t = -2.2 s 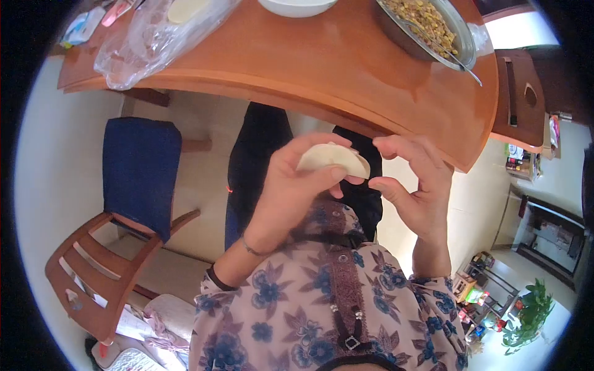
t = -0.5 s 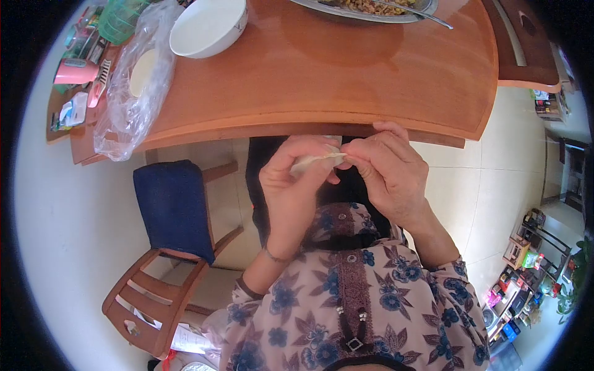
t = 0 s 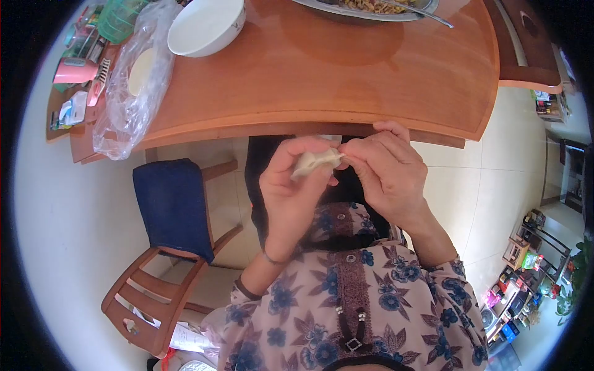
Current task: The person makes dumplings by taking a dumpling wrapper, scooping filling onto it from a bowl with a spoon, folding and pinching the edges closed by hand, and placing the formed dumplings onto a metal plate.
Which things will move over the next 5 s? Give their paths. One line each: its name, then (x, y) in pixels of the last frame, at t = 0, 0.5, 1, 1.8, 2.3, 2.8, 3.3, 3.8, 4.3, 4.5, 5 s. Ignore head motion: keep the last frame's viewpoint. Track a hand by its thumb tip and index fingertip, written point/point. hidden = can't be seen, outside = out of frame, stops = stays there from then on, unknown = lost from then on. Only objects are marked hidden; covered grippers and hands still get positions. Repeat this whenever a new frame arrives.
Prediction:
folded dumpling: (317, 161) (317, 164) (314, 166) (311, 170) (310, 174) (322, 176) (332, 186) (340, 179) (315, 141) (324, 138) (316, 136)
left hand: (329, 165)/(320, 139) (333, 170)/(314, 133) (331, 174)/(312, 129) (334, 174)/(318, 131) (333, 178)/(330, 155) (337, 181)/(333, 160) (339, 186)/(340, 162) (344, 179)/(346, 156) (305, 151)/(309, 111) (314, 152)/(316, 110) (314, 154)/(313, 110)
right hand: (347, 160)/(346, 151) (345, 165)/(341, 151) (335, 170)/(327, 148) (327, 172)/(319, 155) (321, 177)/(314, 162) (319, 175)/(314, 162) (317, 179)/(316, 164) (336, 177)/(323, 147) (346, 183)/(346, 168) (343, 176)/(345, 160) (323, 168)/(336, 156)

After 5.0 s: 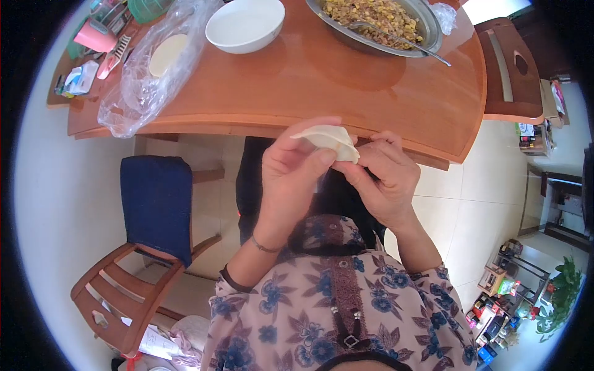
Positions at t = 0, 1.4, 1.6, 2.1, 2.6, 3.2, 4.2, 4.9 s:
folded dumpling: (332, 141) (333, 155) (334, 157) (334, 165) (335, 169) (333, 185) (347, 206) (335, 156)
left hand: (333, 153)/(332, 118) (325, 160)/(333, 132) (332, 166)/(337, 136) (323, 161)/(333, 143) (327, 168)/(336, 152) (334, 178)/(331, 155) (350, 205)/(352, 127) (331, 165)/(324, 137)
right hand: (333, 170)/(345, 161) (352, 160)/(356, 154) (346, 164)/(354, 156) (352, 158)/(357, 152) (346, 164)/(351, 160) (341, 169)/(346, 161) (346, 181)/(353, 174) (338, 185)/(341, 132)

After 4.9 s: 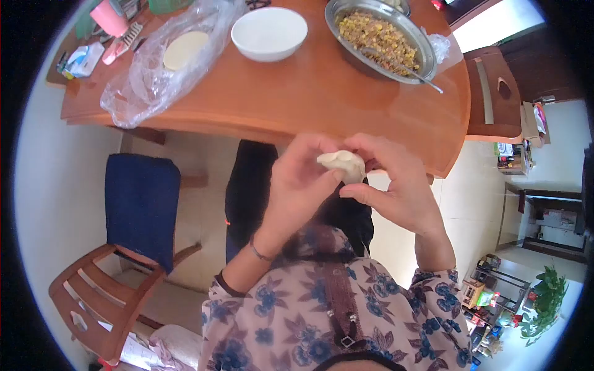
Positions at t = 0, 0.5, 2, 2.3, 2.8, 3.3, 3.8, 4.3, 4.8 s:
folded dumpling: (343, 165) (418, 51) outside outside outside outside outside stops
left hand: (340, 172)/(337, 147) (314, 129)/(311, 109) (326, 114)/(308, 88) (326, 114)/(308, 89) (327, 113)/(309, 91) (328, 112)/(310, 92) stops
right hand: (345, 191)/(350, 144) (421, 66)/(424, 44) outside outside outside outside outside outside outside

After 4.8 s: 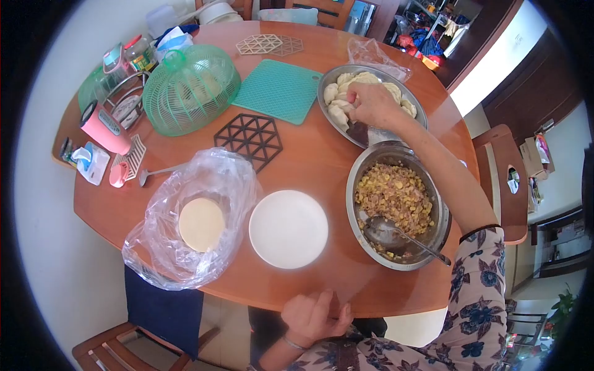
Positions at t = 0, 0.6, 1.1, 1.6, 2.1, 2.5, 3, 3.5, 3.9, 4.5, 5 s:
round dumpling wrapper: (201, 224) (201, 224) (201, 224) (201, 224) (201, 224) (201, 224) (201, 224) (201, 224) (198, 222) (202, 217) (195, 203)
left hand: (345, 300)/(330, 288) (346, 301)/(331, 289) (345, 301)/(330, 290) (346, 301)/(331, 291) (346, 300)/(331, 291) (344, 301)/(329, 294) (338, 314)/(326, 307) (224, 300)/(197, 290) (228, 300)/(202, 291) (225, 322)/(205, 315) (187, 312)/(208, 287)
right hand: (349, 111)/(355, 103) (351, 107)/(355, 98) (342, 119)/(351, 122) (341, 114)/(348, 123) (339, 116)/(348, 124) (334, 116)/(342, 105) (192, 236)/(195, 227) (204, 255)/(203, 234) (201, 252)/(204, 235) (202, 235)/(203, 228) (189, 212)/(176, 200)

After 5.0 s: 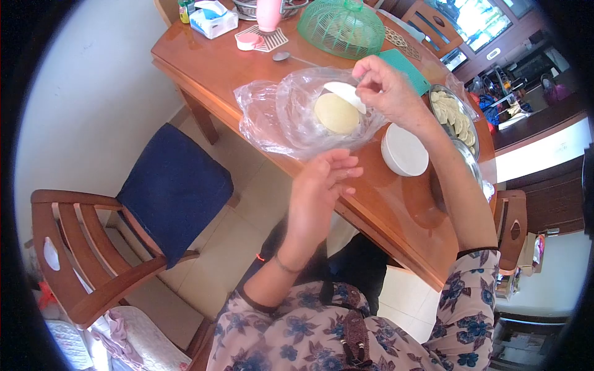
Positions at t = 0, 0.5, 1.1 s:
round dumpling wrapper: (346, 96) (345, 155) (346, 203)
left hand: (321, 159)/(345, 151) (326, 139)/(359, 131) (349, 193)/(357, 177)
right hand: (359, 93)/(357, 79) (355, 192)/(345, 179) (410, 174)/(413, 161)

